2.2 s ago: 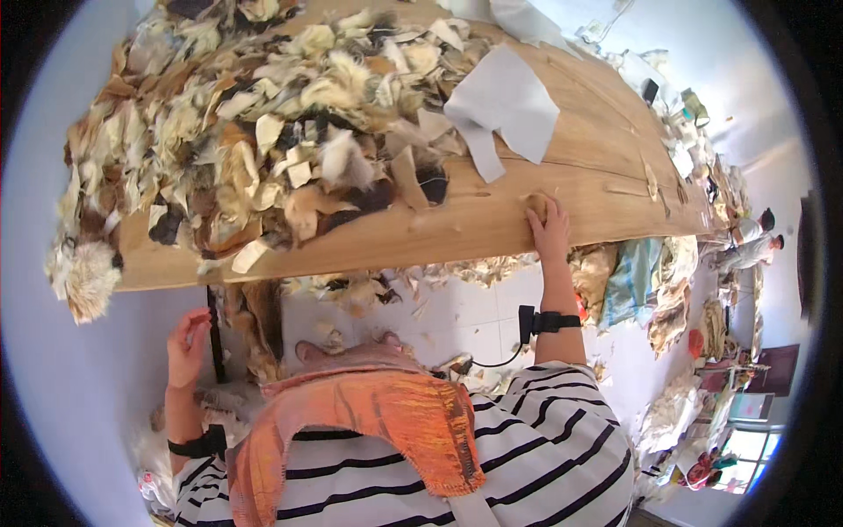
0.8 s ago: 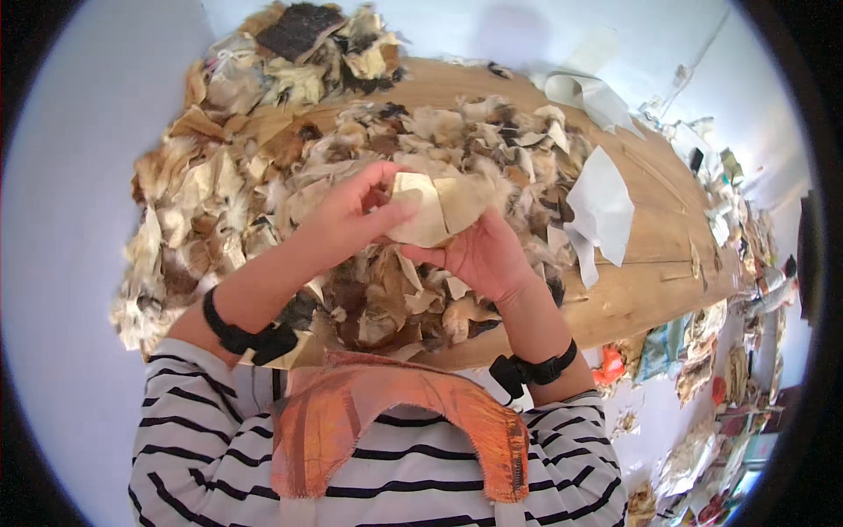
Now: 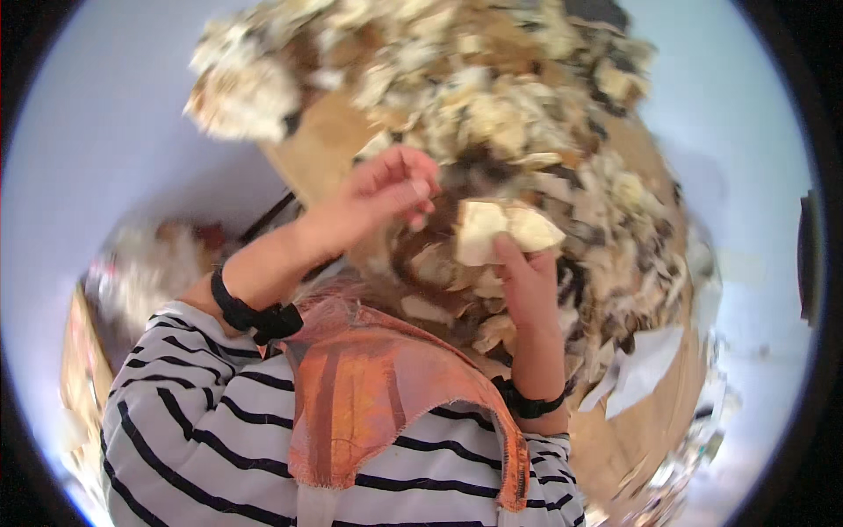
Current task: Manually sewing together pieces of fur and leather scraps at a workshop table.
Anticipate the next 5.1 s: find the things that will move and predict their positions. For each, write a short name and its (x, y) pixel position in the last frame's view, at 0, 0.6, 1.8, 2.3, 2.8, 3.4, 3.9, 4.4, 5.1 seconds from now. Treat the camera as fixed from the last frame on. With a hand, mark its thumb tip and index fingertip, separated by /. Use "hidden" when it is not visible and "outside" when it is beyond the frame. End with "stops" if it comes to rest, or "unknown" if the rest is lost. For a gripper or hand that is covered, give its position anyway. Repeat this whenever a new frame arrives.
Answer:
small cream fur patch: (504, 229) (369, 230) hidden hidden hidden (325, 302) (528, 506) (585, 520) outside
large tan and brown fur pelt: (316, 242) (316, 242) (316, 242) (309, 251) (290, 264) (220, 316) (183, 339) (717, 338) (651, 422)
left hand: (423, 186)/(433, 176) (242, 287)/(244, 282) (300, 286)/(303, 286) (302, 271)/(306, 269) (293, 287)/(300, 286) (193, 328)/(211, 310) (114, 407)/(78, 343) (712, 487)/(746, 448) (622, 460)/(622, 456)
right hand: (498, 236)/(496, 216) (374, 230)/(375, 222) (447, 210)/(467, 202) (437, 205)/(456, 194) (422, 206)/(443, 189) (332, 315)/(334, 286) (519, 504)/(512, 501) (579, 518)/(570, 516) outside

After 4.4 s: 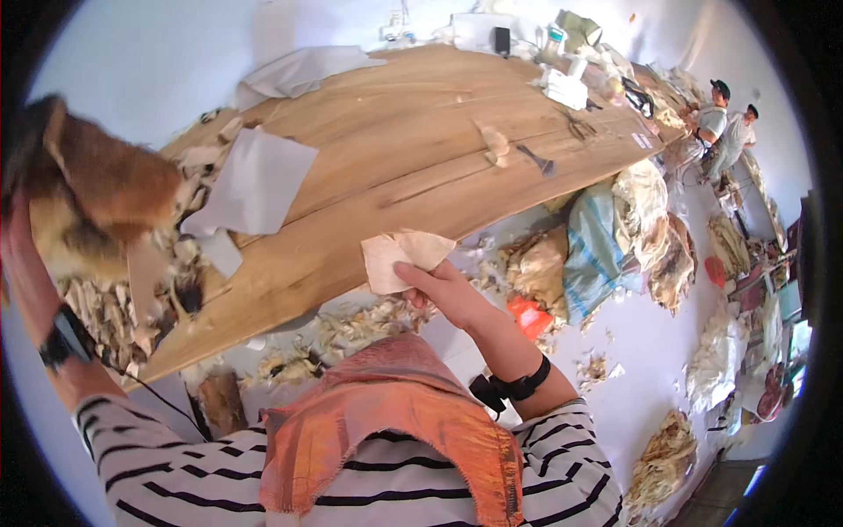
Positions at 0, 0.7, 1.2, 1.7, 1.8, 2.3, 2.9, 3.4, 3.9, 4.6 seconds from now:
small cream fur patch: (403, 257) (578, 250) (545, 156) (540, 127) stops
large tan and brown fur pelt: (95, 198) (375, 123) (381, 135) (367, 107) (353, 98) (295, 71) (331, 161) (321, 178) (326, 175) (332, 186)
left hand: (46, 232)/(41, 216) (371, 182)/(377, 180) (374, 204)/(344, 187) (331, 140)/(322, 113) (301, 106)/(295, 77) (180, 72)/(175, 65) (225, 231)/(227, 203) (326, 144)/(312, 143) (277, 257)/(267, 254) (361, 156)/(369, 140)
right hand: (405, 267)/(406, 282) (581, 251)/(576, 256) (546, 159)/(543, 162) (459, 132)/(452, 98) (433, 120)/(428, 88) (404, 51)/(400, 37) (421, 152)/(413, 137) (365, 148)/(357, 144) (402, 138)/(405, 128) (389, 155)/(388, 141)

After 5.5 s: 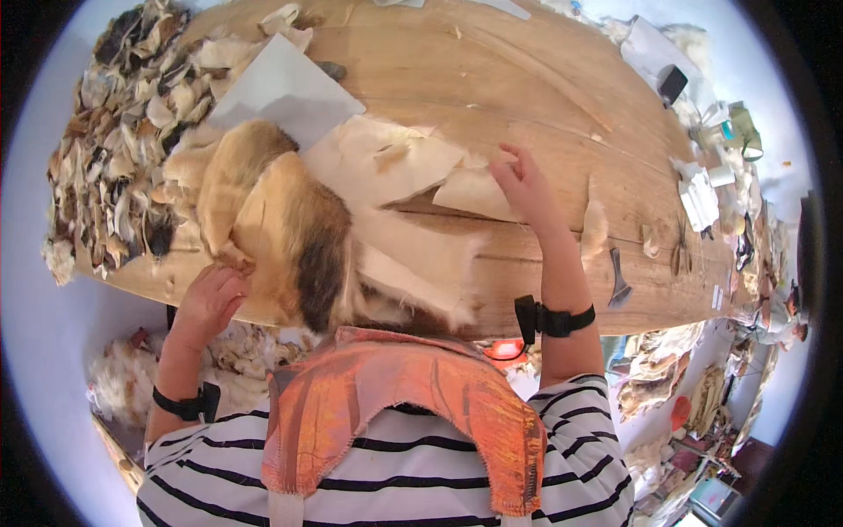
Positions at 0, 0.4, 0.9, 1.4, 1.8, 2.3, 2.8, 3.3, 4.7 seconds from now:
large tan and brown fur pelt: (336, 224) (348, 223) (358, 222) (335, 220) (350, 202) (354, 214) stops
needle with white thread: hidden hidden hidden hidden hidden hidden hidden (560, 190) (435, 257)
left hand: (239, 299)/(239, 288) (360, 194)/(367, 171) (397, 194)/(388, 189) (356, 270)/(346, 264) (395, 235)/(405, 213) (419, 237)/(437, 183) (415, 236)/(415, 196) (402, 259)/(402, 246) (410, 264)/(418, 247)
right hand: (500, 158)/(507, 143) (483, 188)/(494, 151) (482, 213)/(489, 181) (415, 211)/(414, 190) (421, 226)/(410, 215) (676, 212)/(675, 197) (706, 229)/(704, 223) (570, 203)/(558, 196) (439, 265)/(444, 251)

